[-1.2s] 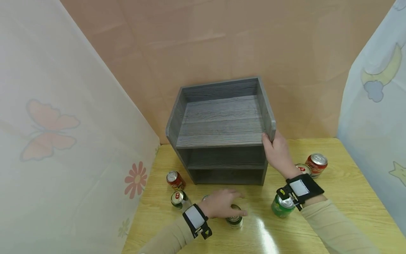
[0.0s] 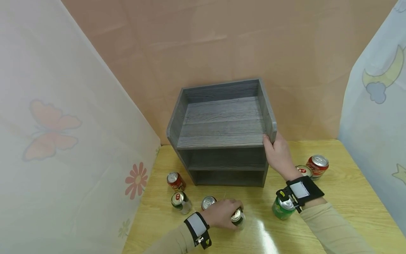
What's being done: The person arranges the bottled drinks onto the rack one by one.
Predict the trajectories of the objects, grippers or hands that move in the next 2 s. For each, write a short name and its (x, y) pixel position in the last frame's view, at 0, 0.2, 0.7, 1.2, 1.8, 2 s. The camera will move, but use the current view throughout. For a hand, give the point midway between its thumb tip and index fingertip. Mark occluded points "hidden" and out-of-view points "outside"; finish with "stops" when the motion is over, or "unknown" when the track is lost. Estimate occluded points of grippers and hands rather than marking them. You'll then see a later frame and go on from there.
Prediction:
green and white drink can with gold lid: (238, 218) (239, 208) (235, 188) (231, 176) (220, 159) (218, 156)
left hand: (245, 223) (246, 213) (241, 191) (238, 177) (228, 160) (226, 157)

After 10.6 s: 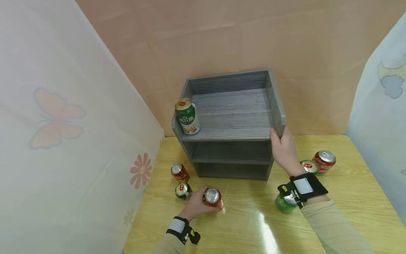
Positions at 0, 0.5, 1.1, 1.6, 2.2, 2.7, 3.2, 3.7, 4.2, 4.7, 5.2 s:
red cola can with blue print: (214, 199) (213, 197) (212, 188) (209, 179) (205, 161) (202, 153) (201, 151) (199, 148) (201, 146) (202, 147) (204, 148)
left hand: (220, 202) (221, 197) (217, 184) (214, 174) (210, 156) (209, 152) (207, 150) (203, 146) (204, 140) (204, 141) (207, 144)

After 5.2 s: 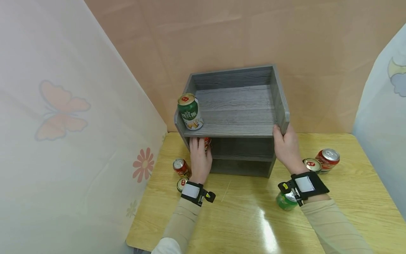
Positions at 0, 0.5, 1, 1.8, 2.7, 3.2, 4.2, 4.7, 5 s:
left hand: (209, 140) (208, 141) (208, 140) (198, 144) (177, 145) (183, 157) (187, 166) stops

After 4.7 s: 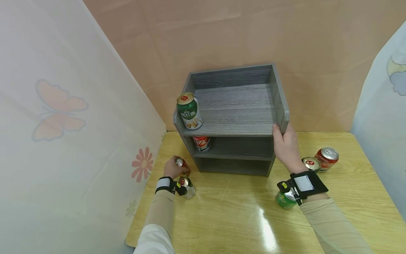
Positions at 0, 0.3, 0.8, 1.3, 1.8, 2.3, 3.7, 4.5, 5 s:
red cola can with yellow print: (182, 167) (182, 167) (182, 167) (180, 165) (180, 162) (181, 161) (199, 154) (216, 150) (219, 148)
left hand: (186, 166) (186, 166) (185, 167) (183, 164) (183, 160) (184, 158) (205, 153) (224, 148) (225, 146)

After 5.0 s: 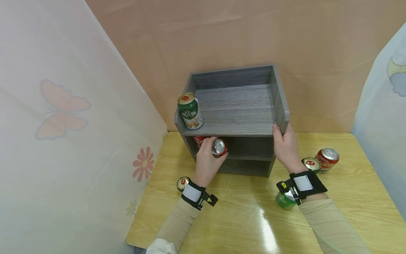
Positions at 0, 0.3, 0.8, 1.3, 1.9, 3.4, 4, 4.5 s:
left hand: (226, 146) (226, 146) (228, 144) (226, 138) (228, 141) (228, 143) (207, 142) (187, 148)

